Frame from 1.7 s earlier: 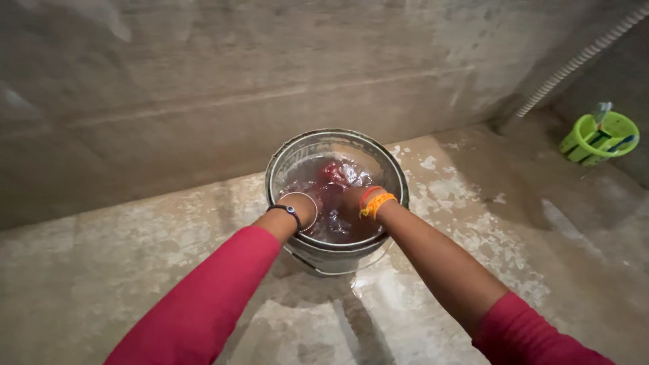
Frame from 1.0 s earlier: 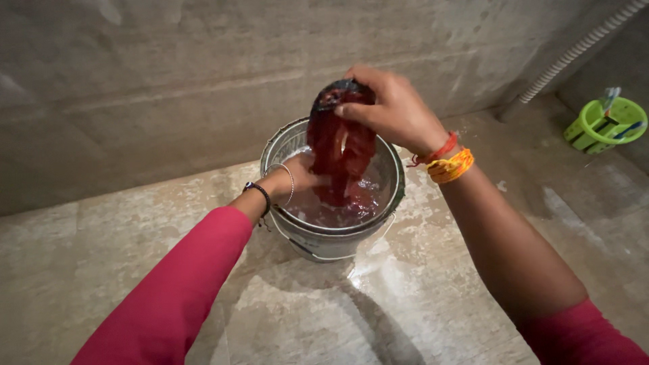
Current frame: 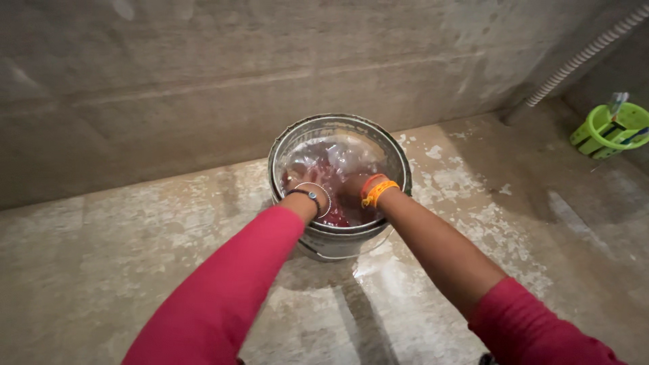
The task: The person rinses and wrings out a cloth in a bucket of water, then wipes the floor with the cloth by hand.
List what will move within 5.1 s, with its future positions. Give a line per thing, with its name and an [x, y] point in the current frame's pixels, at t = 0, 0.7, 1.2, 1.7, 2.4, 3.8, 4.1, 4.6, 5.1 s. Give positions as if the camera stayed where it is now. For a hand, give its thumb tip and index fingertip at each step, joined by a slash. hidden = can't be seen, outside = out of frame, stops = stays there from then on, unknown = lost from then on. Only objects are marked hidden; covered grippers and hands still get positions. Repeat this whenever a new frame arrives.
red cloth: [328, 199] [337, 162] [329, 165] [335, 183] [347, 171] [329, 187] [353, 146] [360, 134] [322, 161]
left hand: [324, 207]/[328, 185] [340, 129]/[336, 127] [318, 117]/[313, 120] [316, 214]/[311, 187] [328, 193]/[336, 159] [323, 185]/[322, 179] [339, 199]/[326, 134] [336, 157]/[340, 147] [338, 138]/[335, 122]
right hand: [344, 206]/[334, 194] [352, 137]/[342, 106] [350, 148]/[338, 145] [337, 203]/[318, 181] [348, 128]/[347, 127] [348, 198]/[347, 195] [377, 104]/[369, 83] [464, 8]/outside [346, 160]/[328, 99]

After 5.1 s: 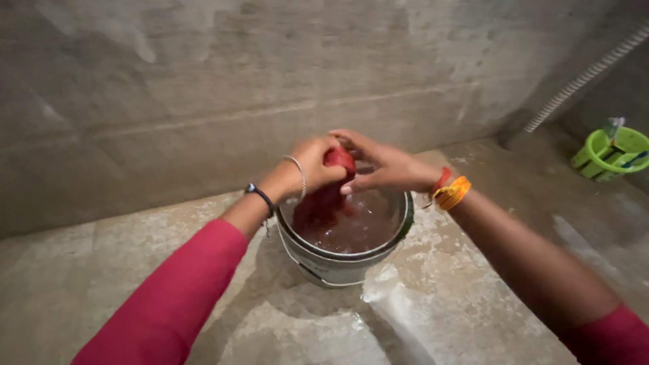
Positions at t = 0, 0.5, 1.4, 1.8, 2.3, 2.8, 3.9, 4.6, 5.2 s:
red cloth: [327, 193] [339, 212] [354, 214] [351, 219] [356, 213] [356, 197] [354, 202] [335, 209] [359, 196]
left hand: [341, 171]/[338, 156] [329, 228]/[325, 212] [319, 225]/[325, 197] [320, 230]/[324, 200] [320, 228]/[325, 196] [313, 221]/[321, 186] [313, 221]/[323, 195] [316, 234]/[328, 227] [327, 239]/[322, 208]
right hand: [349, 192]/[331, 136] [335, 223]/[334, 221] [351, 193]/[345, 180] [344, 232]/[338, 224] [354, 202]/[343, 192] [367, 174]/[348, 171] [363, 170]/[356, 158] [350, 233]/[346, 231] [371, 159]/[361, 151]

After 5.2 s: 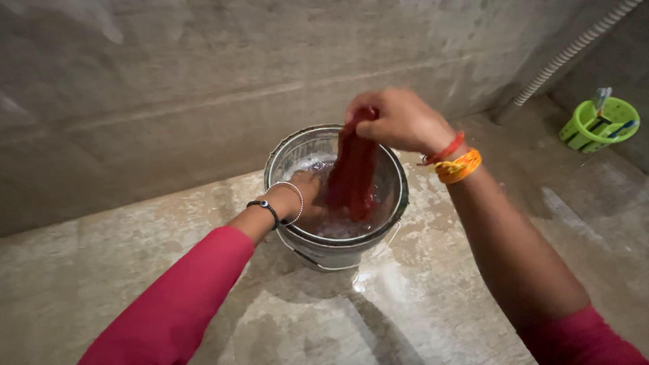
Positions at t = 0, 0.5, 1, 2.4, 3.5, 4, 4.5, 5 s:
red cloth: [353, 170] [332, 193] [353, 195] [365, 147] [324, 189] [343, 172] [335, 195] [332, 189]
left hand: [322, 217]/[315, 186] [326, 218]/[323, 197] [326, 226]/[334, 190] [363, 165]/[376, 133] [323, 158]/[324, 180] [349, 203]/[341, 148] [340, 218]/[333, 214] [339, 221]/[333, 219]
right hand: [363, 130]/[353, 122] [339, 204]/[333, 201] [354, 189]/[343, 185] [365, 139]/[338, 140] [332, 186]/[321, 179] [351, 141]/[344, 140] [329, 181]/[329, 178] [330, 175]/[329, 168]

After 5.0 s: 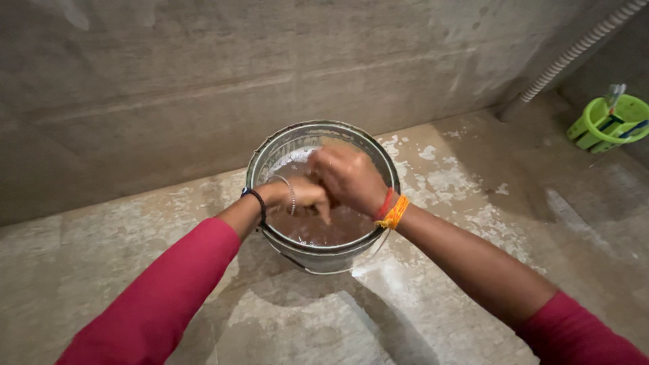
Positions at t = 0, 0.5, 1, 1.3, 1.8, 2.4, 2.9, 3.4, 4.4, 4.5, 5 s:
red cloth: [318, 185] [330, 143] [404, 104] [500, 153] [547, 194] [620, 175] outside [589, 224] [572, 206] [630, 235] outside
left hand: [326, 217]/[320, 215] [306, 164]/[300, 144] [397, 129]/[373, 107] [453, 179]/[437, 153] [465, 205]/[458, 194] [511, 224]/[503, 215] [553, 234]/[544, 225] [531, 246]/[533, 222] [516, 262]/[518, 214] stops
right hand: [315, 171]/[314, 163] [344, 120]/[337, 125] [435, 94]/[443, 68] [510, 147]/[502, 136] [564, 180]/[565, 167] outside outside [605, 261]/[627, 242] [580, 217]/[573, 200] [636, 250]/[634, 231] outside

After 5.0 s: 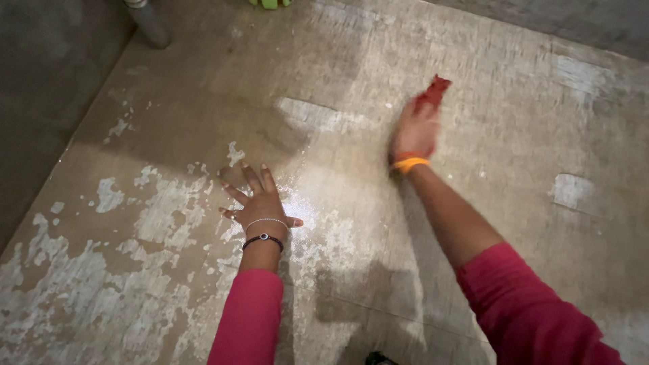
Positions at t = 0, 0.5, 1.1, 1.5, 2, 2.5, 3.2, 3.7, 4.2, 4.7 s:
red cloth: [430, 97] [239, 124] [502, 107] [458, 114] [235, 214] [425, 137] [308, 196] [305, 215] [308, 199] [437, 129]
left hand: [301, 227]/[263, 163] [297, 224]/[260, 165] [302, 226]/[265, 164] [305, 225]/[266, 163] [226, 216]/[210, 180] [265, 231]/[262, 197] [283, 247]/[253, 207] [282, 247]/[254, 208] [283, 248]/[256, 209] [285, 250]/[260, 213]
right hand: [413, 102]/[423, 102] [263, 152]/[245, 138] [508, 116]/[523, 113] [441, 117]/[456, 118] [246, 242]/[234, 231] [436, 160]/[433, 145] [323, 229]/[310, 210] [296, 200]/[283, 173] [316, 221]/[301, 194] [426, 128]/[442, 130]

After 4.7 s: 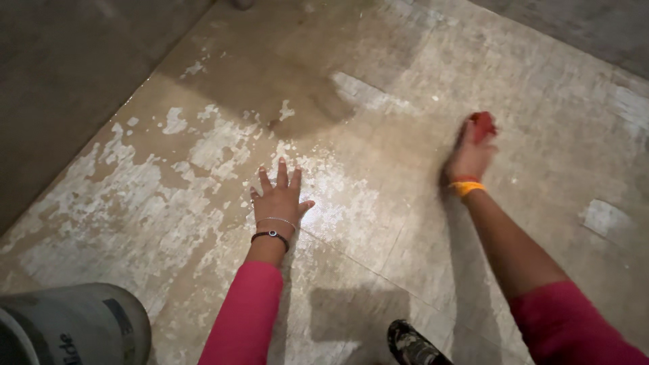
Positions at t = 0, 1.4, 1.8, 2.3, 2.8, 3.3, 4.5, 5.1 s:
red cloth: [481, 128] [428, 58] [231, 104] [327, 7] [180, 33] [134, 73] [117, 83] [257, 71]
left hand: [312, 206]/[297, 168] [259, 163]/[217, 121] [257, 160]/[211, 105] [259, 157]/[216, 94] [255, 158]/[211, 96] [242, 157]/[215, 117] [202, 194]/[154, 170] [231, 226]/[179, 178]
right hand: [471, 124]/[486, 131] [416, 57]/[420, 60] [245, 119]/[226, 103] [329, 27]/[315, 4] [172, 50]/[174, 39] [149, 88]/[133, 76] [134, 114]/[106, 93] [274, 93]/[248, 72]

